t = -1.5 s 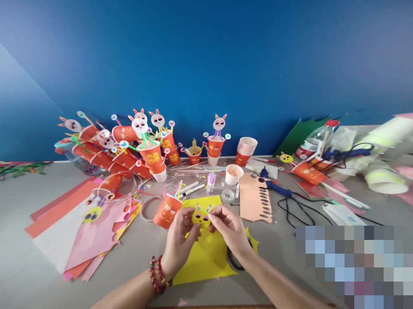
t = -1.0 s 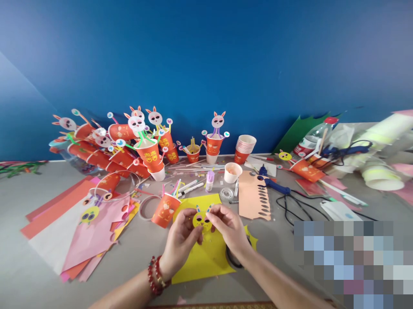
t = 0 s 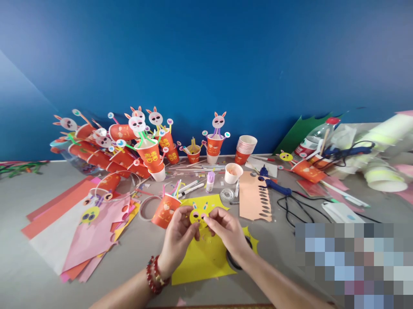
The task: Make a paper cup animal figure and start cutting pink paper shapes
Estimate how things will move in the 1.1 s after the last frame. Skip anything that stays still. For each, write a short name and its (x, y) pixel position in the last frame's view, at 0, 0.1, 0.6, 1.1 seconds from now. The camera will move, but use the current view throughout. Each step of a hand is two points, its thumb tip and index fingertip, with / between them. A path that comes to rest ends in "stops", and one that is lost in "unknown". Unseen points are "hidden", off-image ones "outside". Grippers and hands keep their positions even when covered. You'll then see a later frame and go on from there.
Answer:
left hand: (198, 220)/(193, 211) (197, 220)/(192, 212) (204, 228)/(198, 221) (193, 227)/(196, 217)
right hand: (205, 216)/(211, 224) (205, 216)/(212, 225) (203, 224)/(209, 230) (248, 194)/(245, 199)

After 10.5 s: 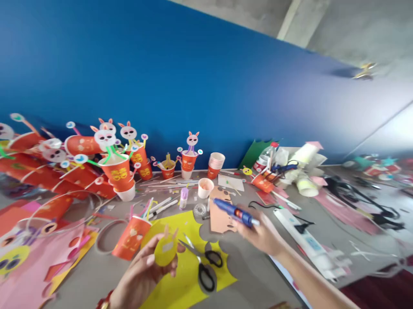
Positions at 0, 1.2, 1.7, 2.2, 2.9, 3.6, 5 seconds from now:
yellow paper bunny face: (166, 251) hidden (170, 252) (169, 251) (170, 231) (171, 234) (187, 242)
blue hot glue gun: (236, 213) (246, 182) (239, 191) (242, 194) stops
red paper cup with straws: (132, 238) (132, 238) (132, 238) (132, 238) (132, 238) (132, 238) (150, 249)
right hand: (237, 217)/(236, 217) (246, 189)/(249, 184) (245, 198)/(242, 190) (204, 230)/(207, 235) (177, 234)/(182, 242) (178, 234)/(183, 239) (187, 251)/(181, 253)

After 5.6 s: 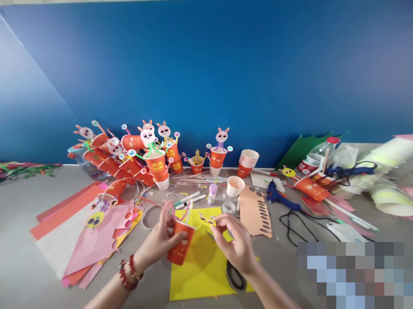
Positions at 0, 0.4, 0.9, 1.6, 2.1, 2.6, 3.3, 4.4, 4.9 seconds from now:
yellow paper bunny face: (209, 223) (206, 222) (210, 233) (204, 227) (200, 224) (205, 228) stops
red paper cup with straws: (181, 243) (186, 248) (189, 242) stops
left hand: (183, 228)/(171, 201) (192, 244)/(199, 232) (201, 241)/(206, 227) (195, 228)/(193, 234) (195, 225)/(191, 231) (201, 233)/(201, 235) (200, 235)/(204, 237) (202, 236)/(204, 238) (202, 236)/(205, 240)
right hand: (215, 227)/(218, 234) (213, 227)/(219, 235) (209, 236)/(208, 234) (211, 228)/(214, 237) (211, 228)/(216, 232) (210, 232)/(208, 234) (210, 233)/(209, 234) (212, 235)/(209, 238) (213, 235)/(211, 239)

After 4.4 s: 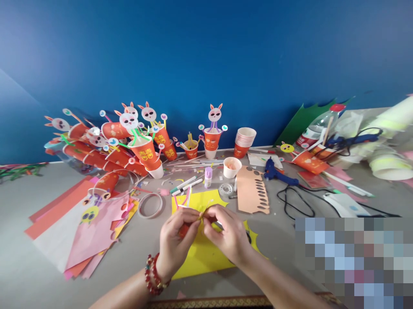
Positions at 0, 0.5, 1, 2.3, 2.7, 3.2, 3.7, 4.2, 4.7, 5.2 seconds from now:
yellow paper bunny face: (201, 215) (201, 215) (200, 213) (200, 214) (200, 214) (201, 215) (197, 211) (197, 209) (197, 241) (195, 215)
left hand: (197, 221)/(200, 223) (197, 222)/(200, 225) (196, 218)/(197, 224) (196, 221)/(198, 224) (197, 221)/(199, 224) (197, 222)/(199, 225) (190, 213)/(189, 218) (184, 209)/(185, 211) (189, 226)/(198, 215) (190, 220)/(190, 224)
right hand: (208, 219)/(205, 222) (208, 219)/(206, 223) (209, 220)/(207, 225) (207, 219)/(206, 223) (207, 219)/(206, 222) (208, 220)/(208, 225) (212, 219)/(212, 223) (210, 209)/(205, 208) (201, 233)/(204, 229) (202, 217)/(208, 219)

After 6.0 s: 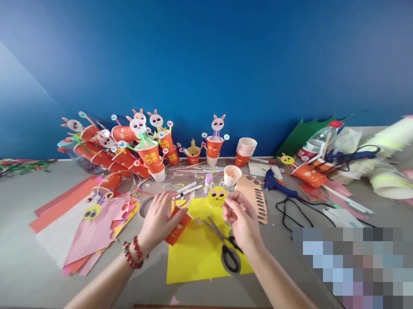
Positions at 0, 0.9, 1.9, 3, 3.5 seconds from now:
yellow paper bunny face: (217, 197) (210, 201) (206, 215) (209, 204) (200, 208)
red paper cup with straws: (178, 227) (169, 221) (190, 251) (188, 255) (188, 256)
left hand: (183, 208)/(180, 197) (184, 194)/(178, 197) (197, 215)/(197, 220) (197, 215)/(204, 211) (196, 220)/(205, 206)
right hand: (227, 198)/(228, 201) (219, 201)/(221, 206) (218, 217)/(217, 217) (216, 204)/(220, 209) (209, 206)/(212, 212)

